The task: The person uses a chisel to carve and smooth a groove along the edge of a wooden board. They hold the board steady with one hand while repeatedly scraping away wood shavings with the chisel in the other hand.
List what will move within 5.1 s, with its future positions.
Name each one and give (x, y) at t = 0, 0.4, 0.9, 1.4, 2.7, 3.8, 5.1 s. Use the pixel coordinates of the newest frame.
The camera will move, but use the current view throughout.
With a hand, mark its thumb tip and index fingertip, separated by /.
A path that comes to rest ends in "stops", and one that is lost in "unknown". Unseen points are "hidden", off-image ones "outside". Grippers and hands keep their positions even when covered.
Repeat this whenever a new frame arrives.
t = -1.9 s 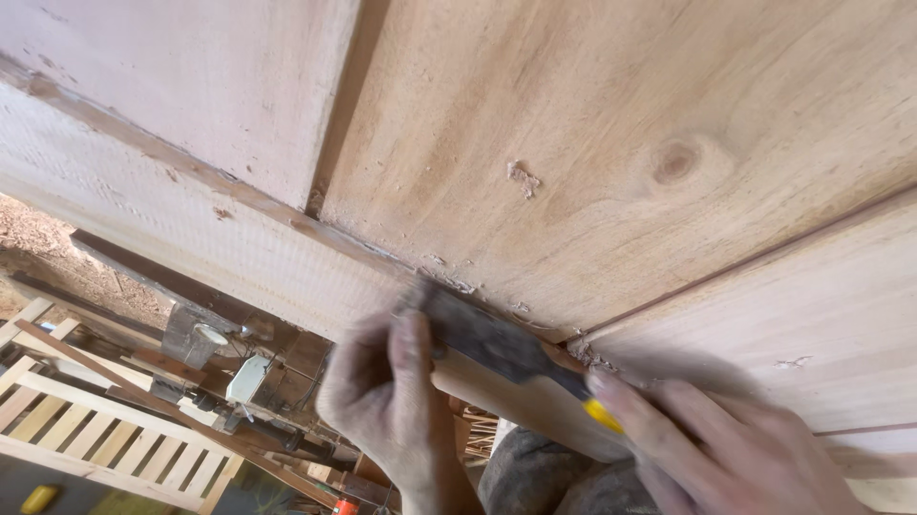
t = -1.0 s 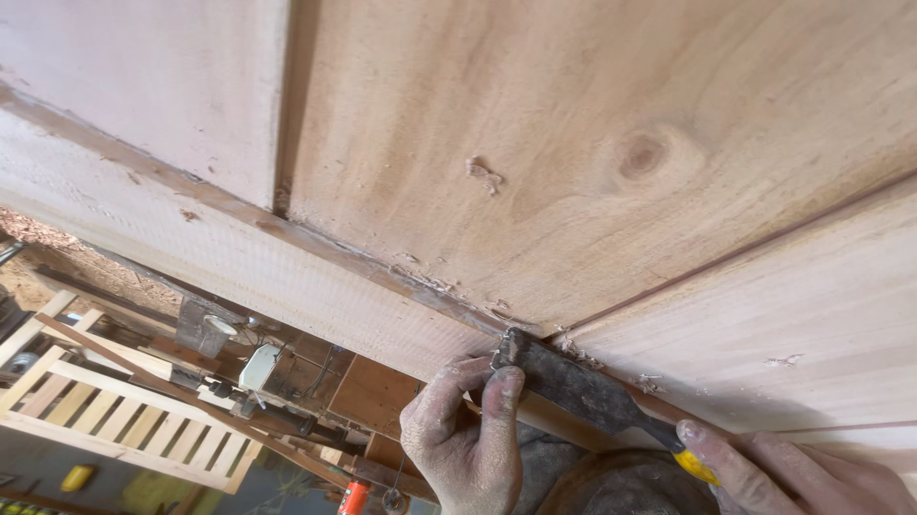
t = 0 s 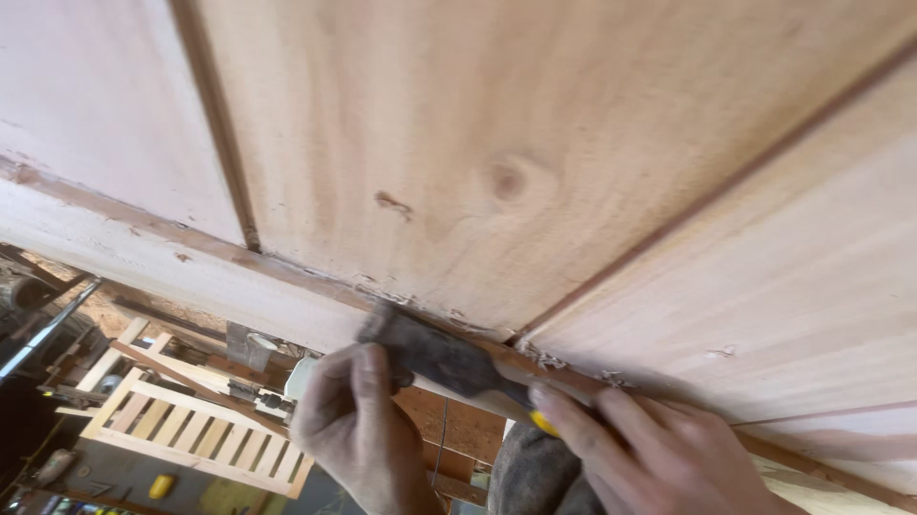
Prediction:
chisel with black and yellow handle: (521, 398) (589, 425) (701, 350) (536, 222) (545, 171) (536, 188) (889, 325)
left hand: (376, 356)/(387, 354) (477, 374)/(478, 396) (322, 313)/(318, 309) (259, 225)/(257, 235) (244, 218)/(219, 215) (251, 226)/(249, 224) (238, 227)/(239, 223)
right hand: (607, 455)/(565, 400) (630, 463)/(613, 393) (602, 351)/(578, 303) (378, 267)/(375, 271) (390, 249)/(417, 254) (391, 248)/(414, 252) (678, 353)/(661, 324)

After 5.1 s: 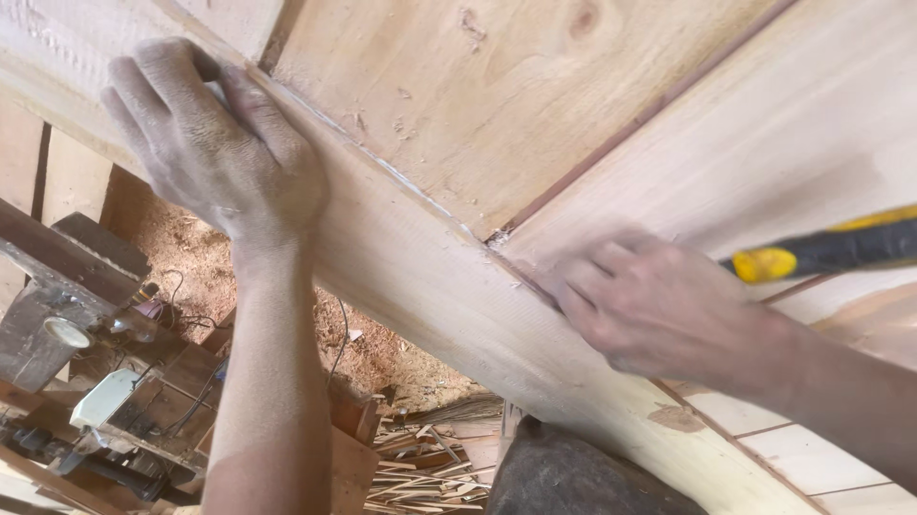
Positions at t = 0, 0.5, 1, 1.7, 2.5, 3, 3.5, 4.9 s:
chisel with black and yellow handle: (735, 266) outside (753, 484) (636, 442) (637, 448) (631, 442) (596, 427) (525, 395)
left hand: (211, 77)/(212, 75) (556, 342)/(564, 326) (379, 229)/(376, 211) (572, 397)/(563, 390) (571, 396)/(564, 398) (563, 390)/(558, 392) (515, 381)/(515, 378) (443, 340)/(450, 348)
right hand: (595, 303)/(584, 279) (862, 423)/(822, 402) unknown

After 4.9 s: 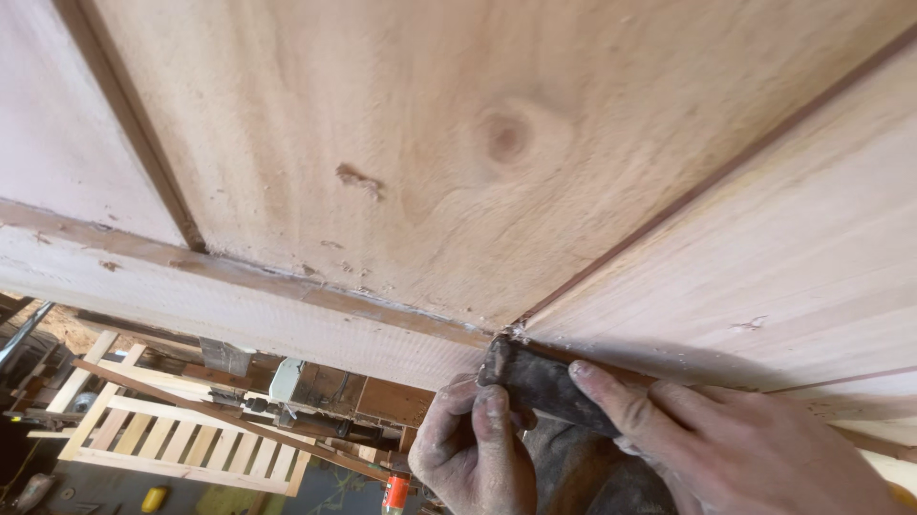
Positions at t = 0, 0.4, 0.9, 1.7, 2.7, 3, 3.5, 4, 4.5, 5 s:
chisel with black and yellow handle: (605, 421) (533, 413) (606, 417) (471, 373) (380, 332) (604, 378) (848, 398) (784, 423) (733, 432) (722, 435)
left hand: (492, 395)/(504, 395) (435, 393)/(450, 392) (493, 374)/(503, 376) (377, 355)/(404, 360) (310, 330)/(339, 330) (347, 347)/(341, 331) (214, 278)/(210, 280) (657, 411)/(654, 395) (650, 410)/(639, 398) (641, 408)/(627, 394)
right hand: (670, 469)/(614, 375) (603, 459)/(546, 372) (663, 452)/(606, 360) (547, 419)/(494, 331) (460, 362)/(408, 290) (606, 384)/(568, 293) (850, 425)/(851, 346) (805, 456)/(783, 383) (784, 465)/(721, 377) (782, 473)/(718, 376)

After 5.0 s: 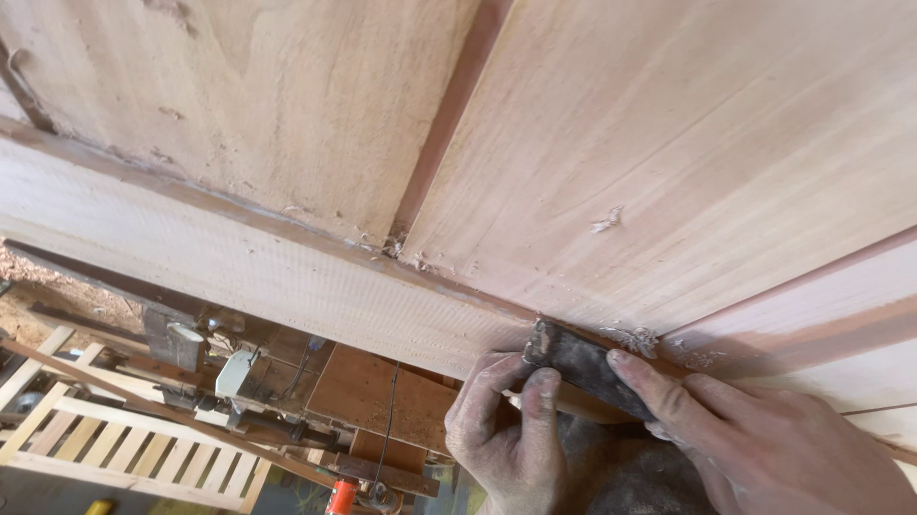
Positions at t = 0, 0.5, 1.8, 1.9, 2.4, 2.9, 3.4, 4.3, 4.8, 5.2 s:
chisel with black and yellow handle: (642, 409) (669, 424) (609, 410) (595, 405) (571, 419) outside (893, 433) (773, 441) (858, 460) (902, 445)
left hand: (553, 370)/(542, 357) (573, 378)/(556, 368) (514, 370)/(507, 373) (498, 369)/(492, 369) (390, 380)/(386, 354) (744, 436)/(761, 412) (556, 311)/(561, 302) (673, 413)/(626, 386) (664, 400)/(623, 377) (704, 363)/(701, 359)
right hand: (708, 458)/(649, 358) (718, 472)/(672, 375) (649, 445)/(610, 356) (643, 447)/(601, 357) (605, 452)/(573, 367) outside (880, 460)/(879, 391) (794, 462)/(752, 383) (814, 456)/(782, 408) (890, 466)/(858, 391)

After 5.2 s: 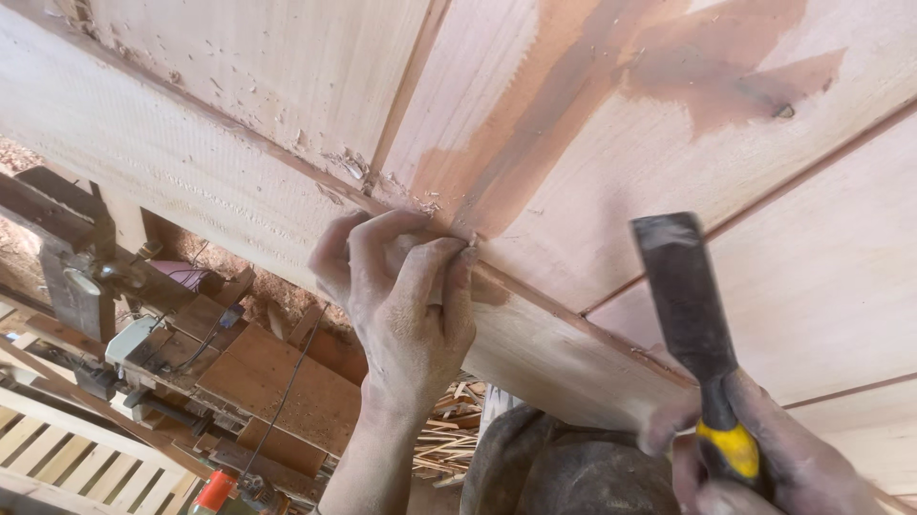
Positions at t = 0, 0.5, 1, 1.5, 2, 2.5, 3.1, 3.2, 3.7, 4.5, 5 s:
chisel with black and yellow handle: (718, 408) (646, 383) (592, 369) (561, 369) (591, 384) (566, 370) (547, 345) (618, 351) (482, 168) outside outside
left hand: (461, 246)/(456, 239) (447, 298)/(429, 298) (488, 311)/(462, 287) (456, 307)/(435, 285) (471, 314)/(452, 303) (460, 330)/(418, 291) (433, 303)/(409, 272) (442, 282)/(412, 254) (105, 63)/(38, 9) (87, 61)/(27, 23) (70, 57)/(9, 13)
right hand: (703, 428)/(687, 355) (652, 425)/(620, 323) (644, 430)/(601, 345) (610, 434)/(568, 350) (655, 465)/(612, 376) (617, 442)/(572, 357) (552, 366)/(525, 286) (584, 351)/(568, 275) (453, 172)/(443, 132) (125, 26)/(137, 21) (177, 40)/(215, 34)

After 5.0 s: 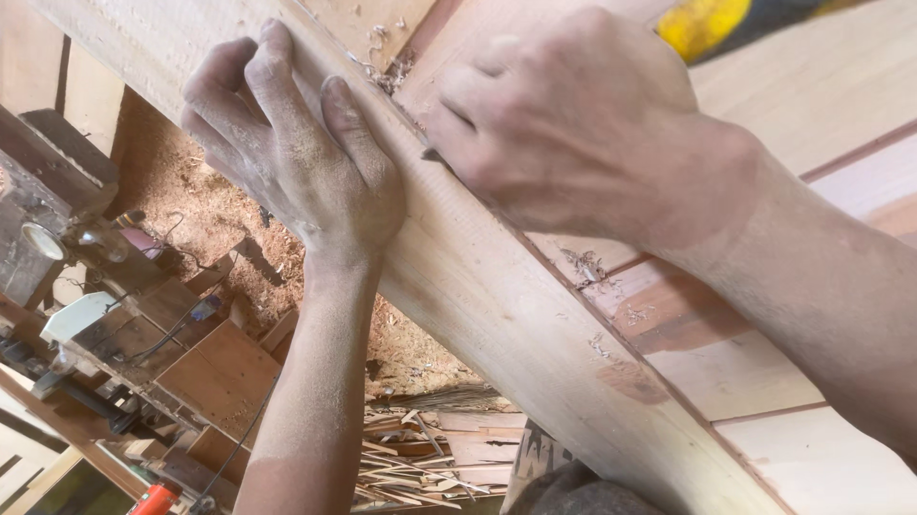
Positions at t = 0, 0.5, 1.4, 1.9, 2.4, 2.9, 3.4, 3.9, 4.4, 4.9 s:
chisel with black and yellow handle: (671, 36) (778, 89) (785, 221) (753, 190) (836, 312) (792, 266) (824, 330) (735, 258) (830, 381) (893, 370)
left hand: (314, 91)/(278, 38) (306, 100)/(277, 36) (310, 78)/(285, 24) (298, 88)/(281, 44) (294, 86)/(275, 36) (284, 87)/(253, 33) (267, 76)/(241, 17) (362, 149)/(302, 78) (414, 221)/(355, 162) (433, 238)/(372, 180)
right hand: (463, 121)/(499, 127) (517, 169)/(572, 162) (584, 267)/(606, 257) (564, 240)/(601, 247) (656, 347)/(653, 316) (619, 292)/(628, 289) (662, 359)/(679, 339) (587, 293)/(625, 310) (683, 408)/(682, 386) (736, 384)/(694, 344)

